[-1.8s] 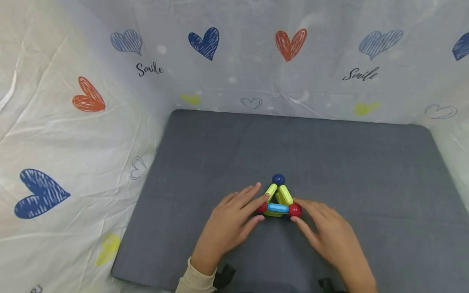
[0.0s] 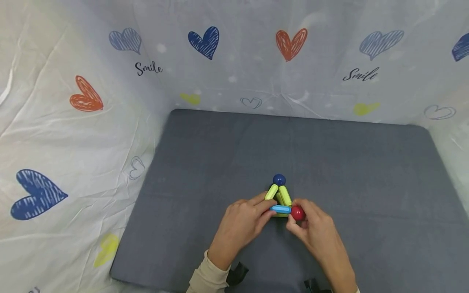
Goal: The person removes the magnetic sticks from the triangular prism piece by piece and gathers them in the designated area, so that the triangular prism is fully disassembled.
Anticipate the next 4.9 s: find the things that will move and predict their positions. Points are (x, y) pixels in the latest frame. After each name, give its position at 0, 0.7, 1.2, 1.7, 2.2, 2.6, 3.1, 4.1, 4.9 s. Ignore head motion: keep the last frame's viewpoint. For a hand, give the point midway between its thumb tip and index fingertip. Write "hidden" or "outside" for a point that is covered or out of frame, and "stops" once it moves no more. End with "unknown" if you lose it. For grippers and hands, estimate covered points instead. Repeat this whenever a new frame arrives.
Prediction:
red magnetic ball: (298, 212) (318, 206) (325, 172) (325, 147) (321, 132) stops
short lime magnetic stick: (286, 195) (286, 195) (286, 195) (286, 195) (286, 195) (286, 195) (286, 195) (294, 189) (308, 148)
right hand: (291, 213) (312, 205) (319, 172) (320, 146) (319, 132) (318, 128) (294, 166) (286, 187) (301, 152)

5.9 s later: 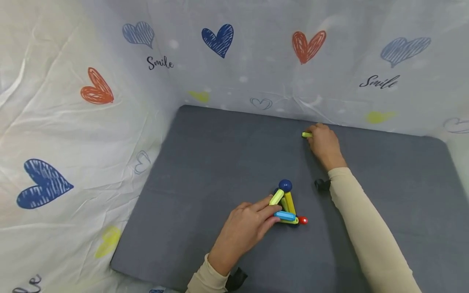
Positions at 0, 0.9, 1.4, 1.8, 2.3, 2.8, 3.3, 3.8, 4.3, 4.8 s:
short light blue magnetic stick: (285, 216) (285, 216) (285, 216) (285, 216) (285, 216) (285, 216) (286, 218) (305, 206) (318, 185) (315, 170)
right hand: (307, 135) (308, 134) (305, 133) (304, 146) (296, 194) (285, 219) (283, 222) (303, 211) (318, 188) (315, 172)

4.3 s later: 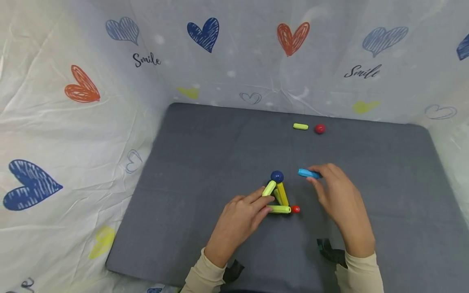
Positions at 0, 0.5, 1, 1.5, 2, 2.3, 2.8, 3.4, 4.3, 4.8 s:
short light blue magnetic stick: (309, 173) (305, 160) (302, 144) (299, 136) stops
right hand: (308, 177) (305, 162) (303, 146) (300, 136) (300, 134) (300, 135) (301, 135) (299, 140) (293, 211) (298, 209)

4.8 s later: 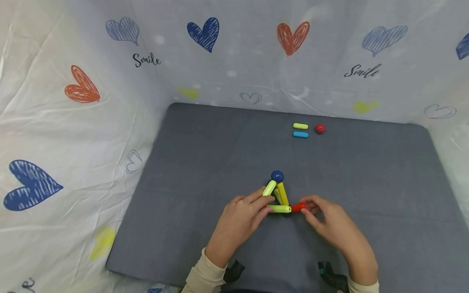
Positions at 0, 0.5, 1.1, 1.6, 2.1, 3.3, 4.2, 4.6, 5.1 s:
short red magnetic stick: (299, 208) (302, 209) (301, 209) (301, 210) (302, 208) (302, 151) (299, 143) stops
right hand: (299, 208) (302, 210) (292, 211) (292, 212) (293, 209) (299, 152) (297, 144) stops

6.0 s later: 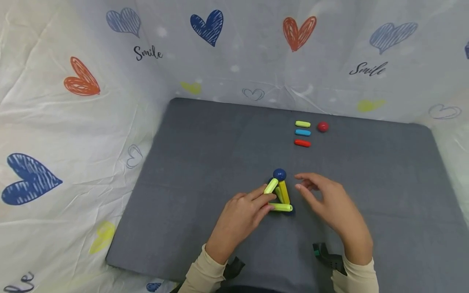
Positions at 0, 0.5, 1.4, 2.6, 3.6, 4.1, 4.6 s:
long lime magnetic stick: (280, 207) (279, 207) (279, 218) (278, 218) (338, 171) (346, 146) (344, 135)
right hand: (294, 183) (282, 203) (270, 220) (274, 223) (334, 173) (343, 148) (340, 135)

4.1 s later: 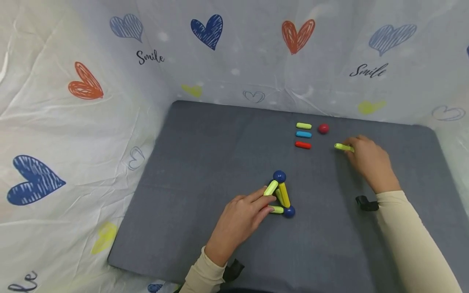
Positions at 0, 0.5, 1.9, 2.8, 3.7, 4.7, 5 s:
long lime magnetic stick: (347, 148) (345, 137) (344, 133) stops
dark blue magnetic ball: (279, 177) (279, 177) (279, 177) (289, 198) (288, 199) (295, 200) (298, 198)
magnetic stick-and-ball prism structure: (278, 199) (278, 198) (278, 198) (270, 211) stops
left hand: (272, 206) (273, 206) (273, 206) (264, 198) stops
right hand: (344, 150) (341, 137) (282, 176) (282, 204) (281, 205) (287, 206) (290, 203)

